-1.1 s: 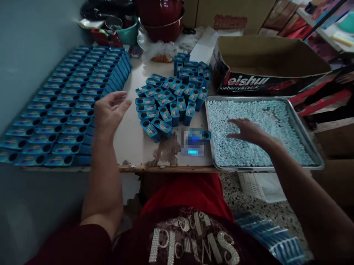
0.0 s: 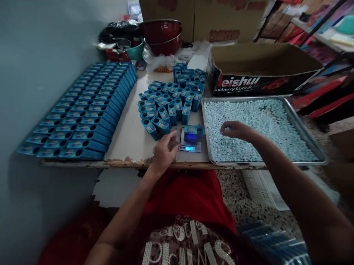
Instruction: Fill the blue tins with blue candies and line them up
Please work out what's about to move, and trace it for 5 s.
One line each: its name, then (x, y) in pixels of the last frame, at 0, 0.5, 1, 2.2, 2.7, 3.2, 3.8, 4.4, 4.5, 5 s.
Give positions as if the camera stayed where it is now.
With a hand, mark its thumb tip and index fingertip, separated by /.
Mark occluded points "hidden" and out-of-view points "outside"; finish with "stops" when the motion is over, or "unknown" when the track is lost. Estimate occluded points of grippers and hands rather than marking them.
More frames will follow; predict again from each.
blue candy tin: (194, 132) (207, 123) (222, 122) (229, 122) (192, 130) stops
handful of light blue candies: (226, 130) (233, 113) (250, 116) hidden hidden hidden hidden hidden hidden hidden
left hand: (180, 144)/(176, 130) (206, 129)/(205, 118) (219, 130)/(220, 118) (232, 128)/(221, 118) (194, 135)/(188, 125) (177, 135)/(173, 129) (172, 137)/(172, 133) (177, 141)/(175, 136) (178, 141)/(176, 137) (180, 139)/(178, 133)
right hand: (221, 136)/(222, 133) (228, 117)/(228, 113) (248, 107)/(251, 113) (241, 131)/(241, 127) (234, 126)/(237, 131) unknown

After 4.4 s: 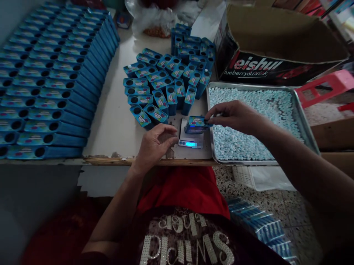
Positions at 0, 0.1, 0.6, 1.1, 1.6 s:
left hand: (178, 138)/(176, 132) (179, 138)/(177, 132) (182, 137)/(180, 129) (188, 128)/(187, 121) (196, 129)/(205, 110)
right hand: (205, 124)/(206, 121) (205, 124)/(206, 119) (207, 116)/(207, 112) (220, 105)/(219, 99) (229, 104)/(230, 98)

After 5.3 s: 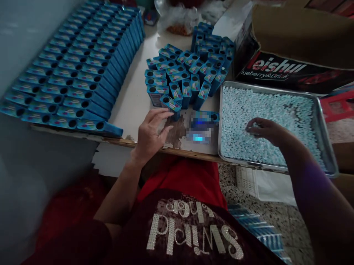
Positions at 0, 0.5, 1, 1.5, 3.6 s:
handful of light blue candies: hidden (251, 132) (248, 122) (238, 106) (239, 125)
left hand: (170, 125)/(174, 116) (175, 131)/(181, 119) (189, 130)/(194, 113) (185, 131)/(186, 117) (184, 127)/(187, 116)
right hand: (244, 129)/(248, 129) (241, 130)/(248, 129) (249, 109)/(249, 121) (249, 77)/(234, 100) (231, 117)/(234, 119)

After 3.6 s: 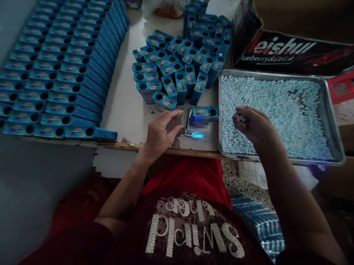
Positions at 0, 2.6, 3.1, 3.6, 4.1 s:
blue candy tin: (164, 102) (198, 117) (207, 114) stops
left hand: (180, 125)/(182, 113) (116, 129)/(98, 105) (155, 112)/(163, 100) (203, 92)/(225, 112) (208, 103)/(208, 106)
right hand: (231, 110)/(235, 112) (203, 113)/(203, 115) (249, 113)/(252, 117) (241, 104)/(246, 105) (238, 104)/(242, 105)

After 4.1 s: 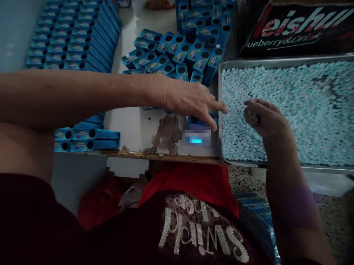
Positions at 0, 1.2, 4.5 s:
blue candy tin: (200, 120) (228, 95) (86, 126)
left hand: (205, 105)/(206, 108) (226, 103)/(238, 94) (148, 125)/(145, 109)
right hand: (243, 103)/(247, 105) (242, 107)/(244, 106) (230, 128)/(225, 118)

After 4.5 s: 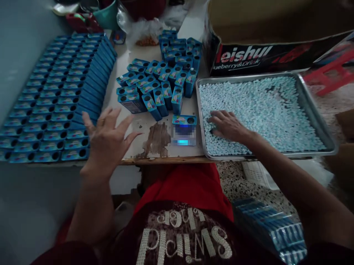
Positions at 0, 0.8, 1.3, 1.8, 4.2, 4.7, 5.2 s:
blue candy tin: (184, 122) (184, 122) (184, 123) (80, 105) (94, 126) stops
blue candy tin: (177, 99) (177, 99) (177, 99) (177, 99) (184, 122) (215, 107) (218, 104)
left hand: (139, 130)/(136, 116) (169, 129)/(166, 110) (185, 131)/(185, 112) (86, 106)/(79, 94) (184, 130)/(177, 119) (213, 103)/(223, 106) (218, 100)/(224, 103)
right hand: (213, 131)/(207, 123) (233, 101)/(240, 106) (220, 114)/(215, 114) (188, 105)/(182, 94) unknown

